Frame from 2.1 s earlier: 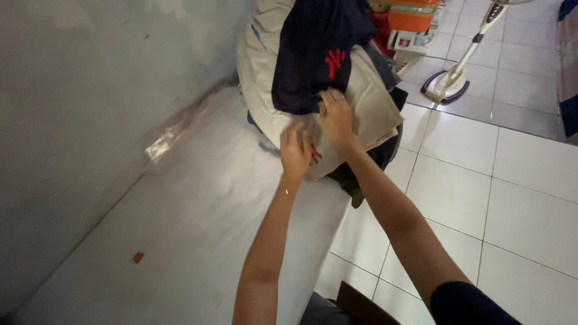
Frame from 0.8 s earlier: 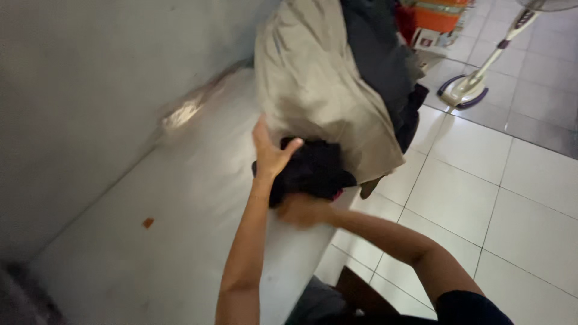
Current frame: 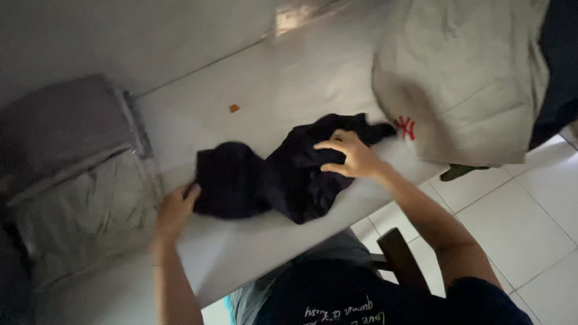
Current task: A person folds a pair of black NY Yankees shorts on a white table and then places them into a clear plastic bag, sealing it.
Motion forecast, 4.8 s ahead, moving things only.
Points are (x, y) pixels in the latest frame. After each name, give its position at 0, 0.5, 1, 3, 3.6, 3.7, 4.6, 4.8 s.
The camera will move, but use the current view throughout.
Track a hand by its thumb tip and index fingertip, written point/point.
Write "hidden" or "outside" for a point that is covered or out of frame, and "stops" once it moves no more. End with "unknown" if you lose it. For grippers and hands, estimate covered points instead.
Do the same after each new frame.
black NY Yankees shorts: (284, 173) (280, 184) (253, 165) (269, 205) (254, 214) (251, 220) (248, 185) (245, 181)
left hand: (199, 181)/(196, 185) (214, 184)/(193, 181) (142, 204)/(132, 199) (194, 221)/(188, 228) (96, 283)/(100, 262) (45, 287)/(55, 262) (164, 191)/(151, 184) (203, 180)/(197, 163)
right hand: (324, 164)/(320, 146) (330, 137)/(329, 134) (327, 79)/(323, 79) (348, 112)/(347, 115) (351, 118)/(347, 116) (372, 110)/(371, 110) (350, 131)/(357, 124) (345, 128)/(341, 101)

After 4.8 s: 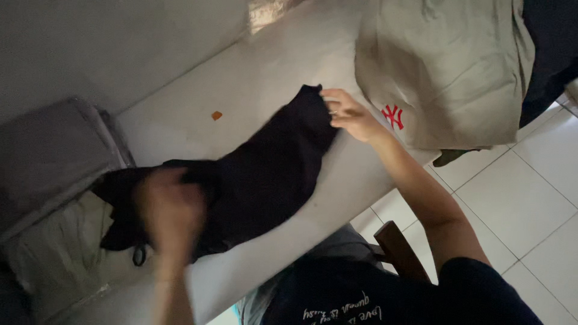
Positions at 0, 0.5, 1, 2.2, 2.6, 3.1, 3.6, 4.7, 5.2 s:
black NY Yankees shorts: (235, 190) (249, 191) (251, 197) (264, 192) (258, 183) (259, 185) (252, 176) (258, 168) (253, 168)
left hand: (190, 195)/(182, 179) (304, 230)/(306, 219) (148, 180)/(118, 169) (131, 228)/(121, 221) (151, 201)/(137, 197) (150, 194)/(145, 199) (230, 146)/(229, 139) (316, 83)/(312, 69) (320, 99)/(313, 90)
right hand: (330, 123)/(324, 95) (346, 139)/(351, 112) (303, 107)/(315, 98) (354, 51)/(362, 57) (304, 87)/(316, 70) (309, 84)/(313, 80) (340, 118)/(347, 110) (368, 151)/(377, 143) (336, 112)/(340, 110)

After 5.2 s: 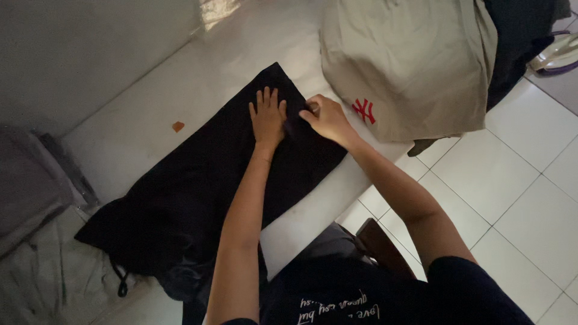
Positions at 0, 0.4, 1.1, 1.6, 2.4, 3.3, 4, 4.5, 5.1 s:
black NY Yankees shorts: (221, 181) (219, 184) (220, 185) (220, 186) (210, 182) (225, 188) (224, 185) (224, 194) (204, 201)
left hand: (284, 99)/(276, 89) (288, 100)/(275, 90) (290, 104)/(273, 92) (312, 125)/(297, 106) (254, 69)/(253, 75) (154, 176)/(148, 177) (138, 172)/(126, 182) (104, 186)/(103, 189) (135, 258)/(131, 254)
right hand: (302, 112)/(306, 108) (302, 120)/(299, 116) (323, 137)/(315, 133) (342, 150)/(343, 146) (275, 158)/(279, 120) (260, 90)/(264, 81) (237, 119)/(256, 81) (236, 133)/(241, 107) (180, 311)/(189, 308)

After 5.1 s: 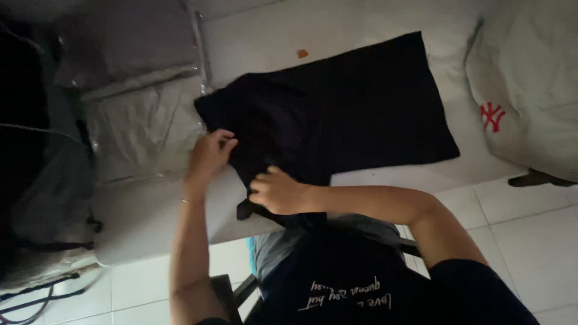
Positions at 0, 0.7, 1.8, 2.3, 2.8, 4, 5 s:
black NY Yankees shorts: (312, 122) (318, 123) (325, 120) (322, 123) (323, 122) (313, 116) (316, 111)
left hand: (234, 141)/(231, 137) (203, 154)/(202, 151) (194, 153)/(186, 153) (221, 134)/(223, 146) (251, 151)/(229, 140) (191, 112)/(178, 109) (224, 180)/(209, 182)
right hand: (255, 198)/(261, 201) (405, 109)/(384, 120) (457, 85)/(459, 88) (440, 105)/(455, 98) (459, 95)/(462, 94) (424, 33)/(423, 33) (402, 140)/(416, 138)

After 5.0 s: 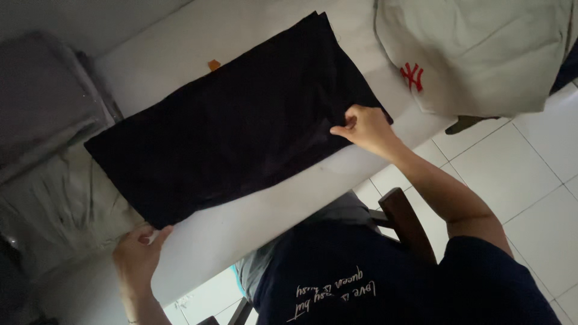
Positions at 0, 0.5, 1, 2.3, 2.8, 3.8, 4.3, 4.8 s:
black NY Yankees shorts: (239, 126) (245, 137) (243, 133) (268, 157) (266, 162) (271, 138) (262, 133) (258, 134)
left hand: (169, 228)/(155, 234) (104, 222)/(105, 217) (130, 228)/(125, 233) (170, 245)/(159, 251) (159, 161)/(149, 163) (132, 154)/(126, 154) (212, 136)/(198, 115) (221, 222)/(215, 198)
right hand: (333, 130)/(346, 123) (372, 83)/(377, 74) (380, 99)/(386, 104) (388, 102)/(399, 91) (310, 34)/(314, 35) (344, 22)/(343, 13) (274, 89)/(266, 72) (316, 79)/(315, 54)

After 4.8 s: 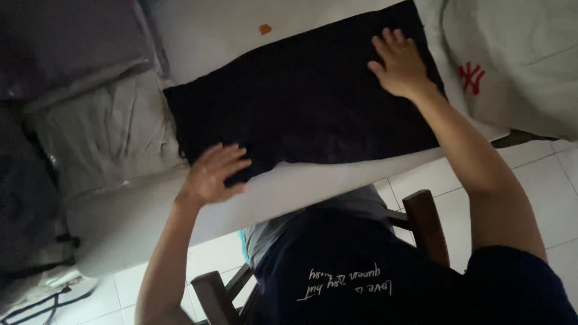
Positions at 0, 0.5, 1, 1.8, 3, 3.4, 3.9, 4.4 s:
black NY Yankees shorts: (303, 104) (307, 106) (309, 111) (312, 110) (308, 118) (307, 122) (312, 117) (311, 110)
left hand: (249, 183)/(248, 158) (194, 186)/(201, 184) (231, 186)/(240, 183) (230, 179)/(230, 174) (253, 132)/(242, 101) (235, 94)/(230, 82) (206, 86)/(186, 102) (271, 182)/(270, 165)
right hand: (372, 61)/(375, 36) (378, 76)/(382, 50) (343, 167)/(346, 163) (341, 162)/(347, 159) (362, 57)/(379, 38) (340, 65)/(341, 44) (373, 45)/(381, 25) (338, 117)/(339, 87)

